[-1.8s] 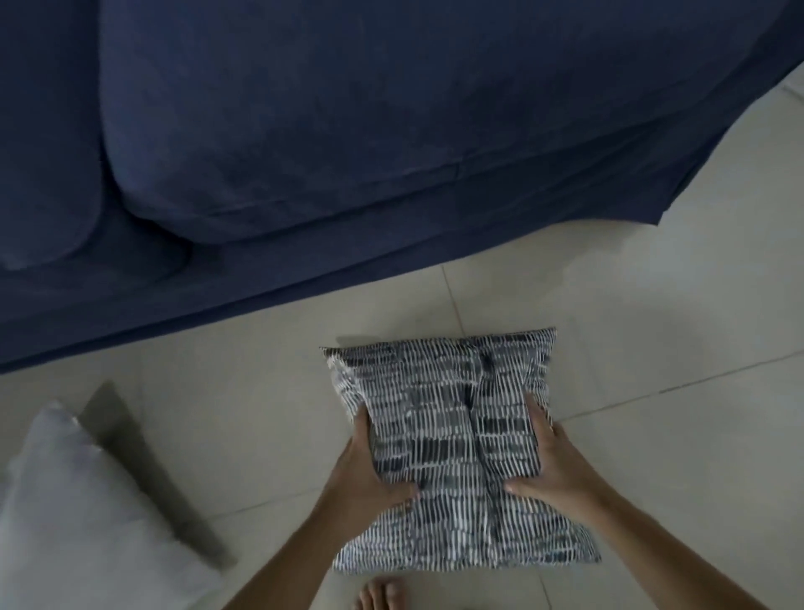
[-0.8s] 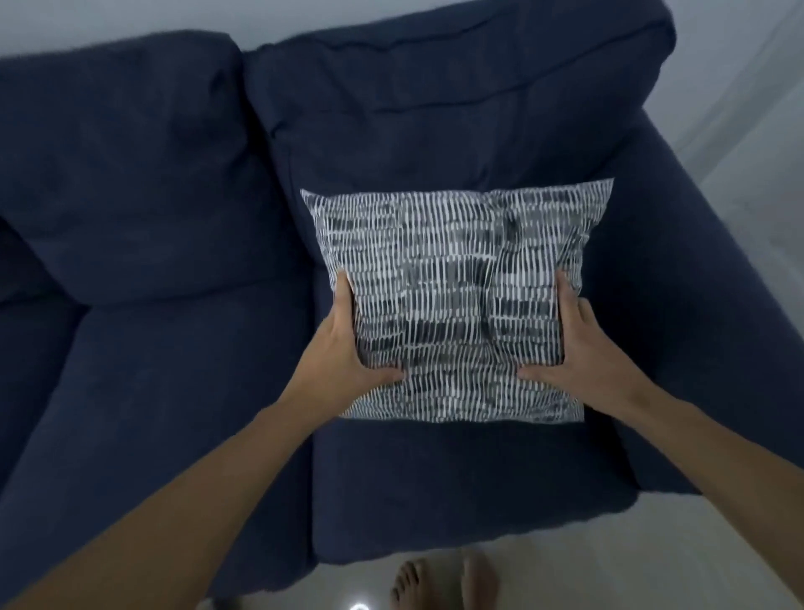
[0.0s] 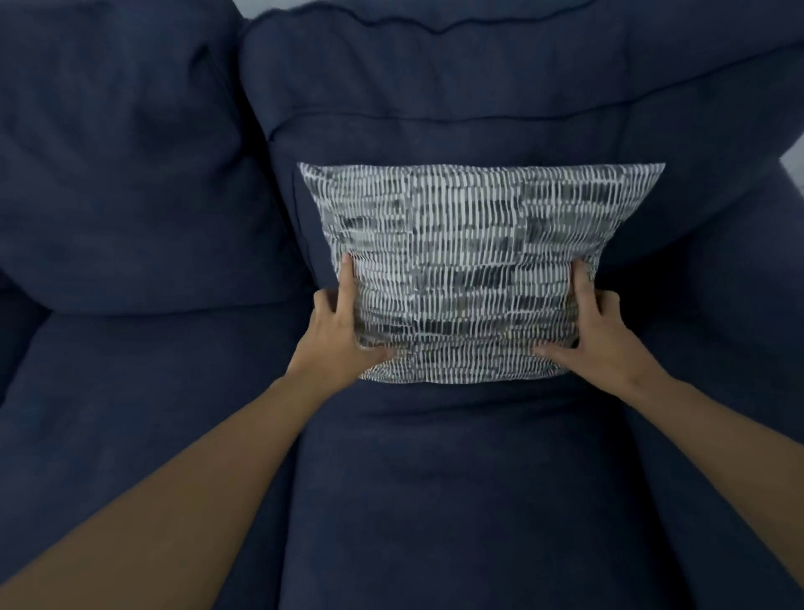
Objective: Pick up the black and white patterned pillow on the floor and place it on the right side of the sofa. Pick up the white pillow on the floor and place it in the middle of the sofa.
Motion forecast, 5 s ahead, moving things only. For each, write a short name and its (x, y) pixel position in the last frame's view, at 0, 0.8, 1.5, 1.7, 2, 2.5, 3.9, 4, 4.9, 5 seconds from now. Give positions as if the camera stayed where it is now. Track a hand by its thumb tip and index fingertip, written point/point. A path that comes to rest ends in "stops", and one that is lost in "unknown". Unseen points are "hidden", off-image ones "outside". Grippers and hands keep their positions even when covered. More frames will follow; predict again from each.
white pillow: outside outside outside outside outside outside (67, 268) (95, 256) (136, 255) (136, 255)
left hand: (402, 351)/(345, 252) outside outside outside outside outside outside outside outside outside
right hand: (533, 347)/(583, 254) outside outside outside outside outside (71, 343)/(49, 235) (101, 320)/(89, 216) outside/(7, 301) outside

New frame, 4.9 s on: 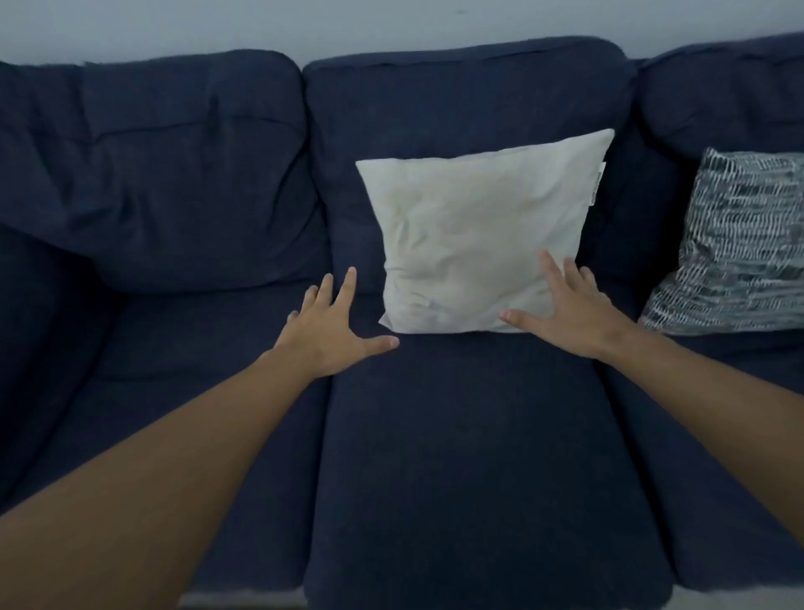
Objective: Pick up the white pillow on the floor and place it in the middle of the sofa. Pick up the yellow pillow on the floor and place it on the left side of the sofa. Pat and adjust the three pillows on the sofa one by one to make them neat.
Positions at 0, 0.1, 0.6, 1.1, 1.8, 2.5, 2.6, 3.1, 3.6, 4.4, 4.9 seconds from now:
yellow pillow: outside outside outside outside outside outside outside (125, 409) (203, 260) (216, 278) (221, 295)
left hand: (399, 338)/(349, 262) (359, 391)/(306, 303) outside outside outside outside outside outside (64, 301)/(7, 235) (30, 220)/(11, 150) (29, 231)/(7, 162)
right hand: (501, 310)/(546, 249) (468, 359)/(522, 286) outside outside outside outside outside (12, 488)/(91, 374) (161, 295)/(178, 221) (131, 199)/(184, 146) (200, 202)/(261, 149)

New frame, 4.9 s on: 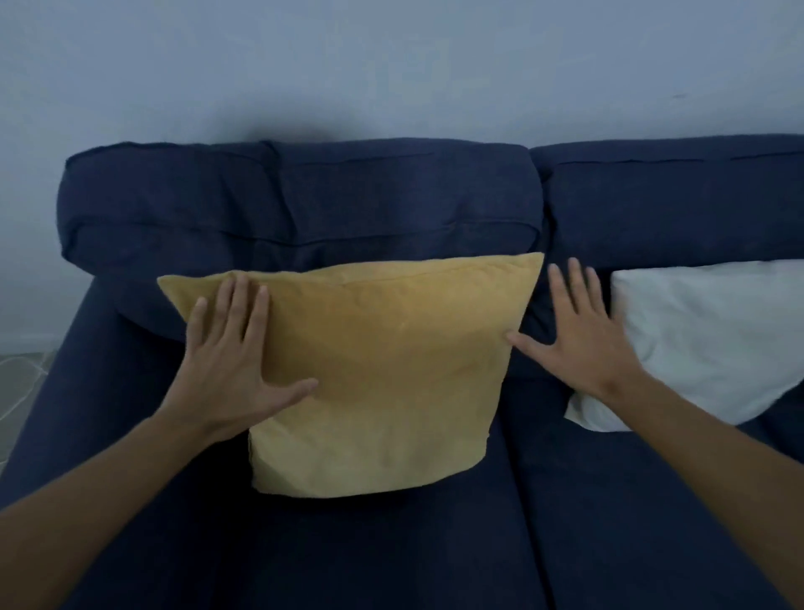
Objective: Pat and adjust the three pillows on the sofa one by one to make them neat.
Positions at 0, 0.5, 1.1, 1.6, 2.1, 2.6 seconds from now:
black and white patterned pillow: outside outside outside outside outside (782, 344)
white pillow: (697, 342) (698, 343) (648, 348) (651, 344) (611, 344) (611, 344)
yellow pillow: (371, 375) (313, 384) (313, 384) (313, 384) hidden hidden
left hand: (316, 379)/(262, 286) (730, 385)/(699, 295) (772, 349)/(726, 270) outside/(769, 264) outside outside
right hand: (508, 335)/(554, 267) (694, 345)/(719, 281) (765, 337)/(764, 278) outside outside outside

